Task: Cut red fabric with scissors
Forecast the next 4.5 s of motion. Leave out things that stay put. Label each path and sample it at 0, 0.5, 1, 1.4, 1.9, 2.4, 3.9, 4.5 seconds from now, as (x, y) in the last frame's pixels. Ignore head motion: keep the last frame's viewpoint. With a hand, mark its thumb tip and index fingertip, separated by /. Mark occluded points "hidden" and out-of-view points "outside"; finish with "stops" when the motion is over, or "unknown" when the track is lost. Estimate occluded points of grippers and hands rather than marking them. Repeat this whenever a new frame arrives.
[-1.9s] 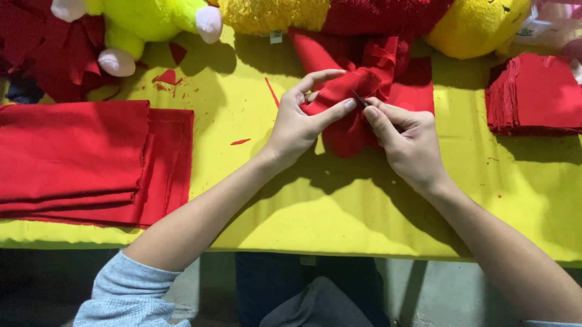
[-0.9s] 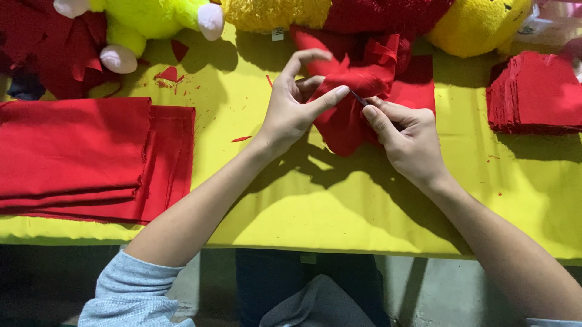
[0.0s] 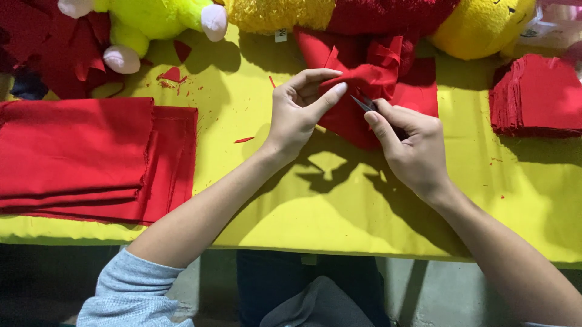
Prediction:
small dark thread snips: (366, 106) (366, 102) (366, 100) (366, 100) (367, 99) (366, 99) (368, 95) (370, 93)
left hand: (346, 86)/(339, 70) (350, 92)/(342, 75) (354, 95)/(345, 79) (361, 98)/(348, 78) (354, 99)/(339, 77) (354, 100)/(339, 78) (364, 106)/(345, 85) (366, 106)/(348, 84)
right hand: (370, 114)/(365, 101) (371, 112)/(363, 103) (375, 110)/(365, 104) (374, 108)/(364, 102) (373, 110)/(365, 104) (370, 110)/(366, 99) (373, 106)/(366, 99) (375, 101)/(363, 100)

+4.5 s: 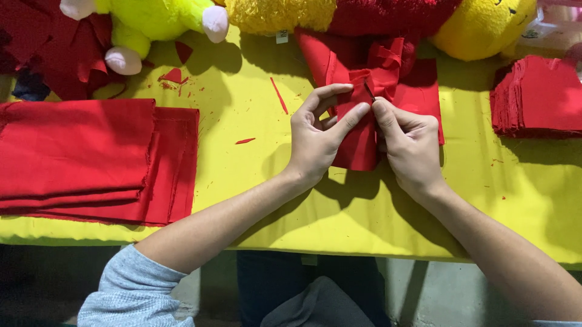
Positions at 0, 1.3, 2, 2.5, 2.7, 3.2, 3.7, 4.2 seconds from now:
small dark thread snips: (371, 94) (369, 104) (369, 106) (368, 106) (368, 107) (368, 106) (378, 90) (395, 112)
left hand: (366, 107)/(349, 86) (356, 104)/(354, 68) (357, 108)/(356, 71) (356, 108)/(358, 71) (356, 108)/(358, 71) (357, 109)/(359, 72) (356, 102)/(350, 63) (366, 131)/(371, 79)
right hand: (375, 102)/(363, 102) (377, 109)/(363, 113) (379, 111)/(366, 106) (379, 112)/(365, 107) (377, 111)/(365, 105) (375, 111)/(365, 101) (388, 96)/(382, 125) (375, 111)/(372, 104)

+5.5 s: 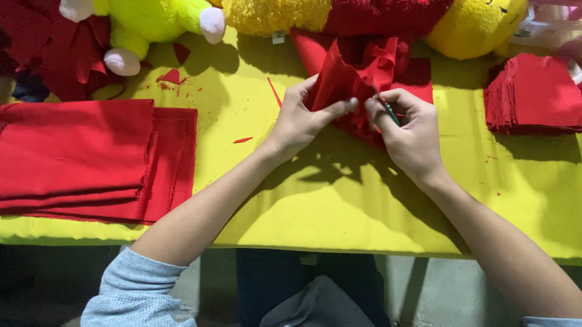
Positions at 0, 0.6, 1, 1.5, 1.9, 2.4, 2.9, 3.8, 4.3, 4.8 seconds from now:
small dark thread snips: (387, 108) (363, 104) stops
left hand: (360, 107)/(352, 91) (344, 85)/(336, 87) (353, 96)/(345, 91) (356, 101)/(350, 91) (352, 101)/(346, 92) (352, 100)/(348, 92) (354, 97)/(349, 90) (357, 102)/(351, 95) (351, 98)/(348, 97) (354, 101)/(352, 100)
right hand: (371, 101)/(368, 103) (376, 98)/(377, 143) (379, 100)/(359, 121) (374, 106)/(362, 126) (372, 106)/(358, 126) (372, 107)/(355, 108) (372, 108)/(357, 108) (372, 109)/(365, 99) (373, 108)/(365, 98) (372, 109)/(361, 106)

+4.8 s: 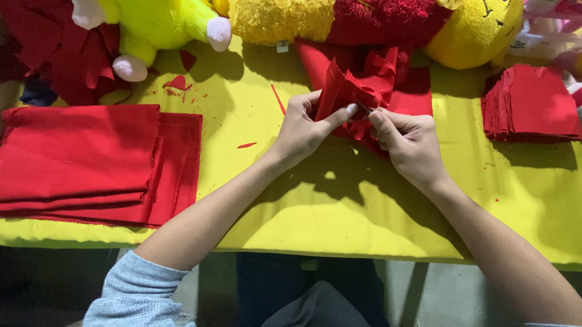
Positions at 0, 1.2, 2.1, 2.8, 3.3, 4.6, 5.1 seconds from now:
right hand: (374, 115)/(364, 113) (371, 117)/(359, 120) (370, 113)/(366, 139) (373, 112)/(369, 140) (371, 113)/(360, 130) (373, 115)/(363, 111) (374, 114)/(362, 116)

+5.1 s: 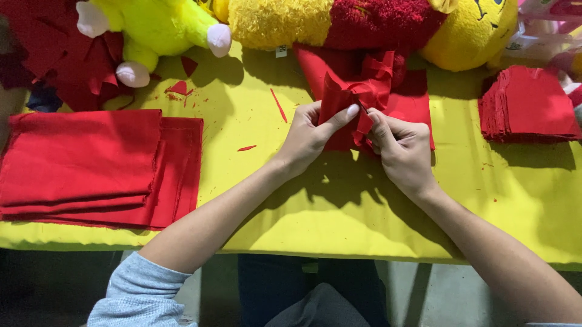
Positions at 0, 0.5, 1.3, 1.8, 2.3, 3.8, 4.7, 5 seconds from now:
small dark thread snips: (366, 111) (365, 110) (364, 110) (365, 110) (363, 108) (398, 105) (388, 116) (394, 114)
left hand: (360, 109)/(357, 116) (354, 102)/(351, 108) (355, 105)/(352, 106) (358, 106)/(355, 110) (357, 110)/(355, 111) (347, 111)/(337, 111) (363, 118)/(356, 105) (345, 108)/(345, 81)
right hand: (372, 117)/(360, 119) (375, 117)/(361, 127) (372, 114)/(360, 134) (371, 115)/(359, 131) (370, 114)/(360, 132) (378, 111)/(376, 115) (373, 118)/(371, 112) (379, 114)/(374, 109)

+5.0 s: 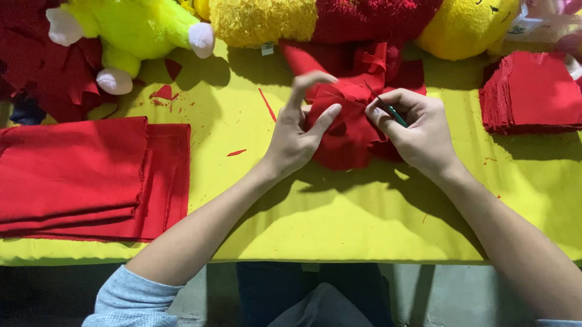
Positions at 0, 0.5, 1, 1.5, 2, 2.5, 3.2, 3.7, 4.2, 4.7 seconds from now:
small dark thread snips: (388, 109) (375, 107) (370, 110) (369, 112) (369, 112) (368, 113) stops
left hand: (336, 105)/(334, 77) (347, 127)/(358, 117) (346, 127)/(357, 117) (342, 124)/(358, 117) (341, 125)/(358, 118) (338, 125)/(355, 117) (340, 128)/(357, 120) (340, 130)/(357, 121) (341, 134)/(358, 127) (342, 133)/(358, 126)

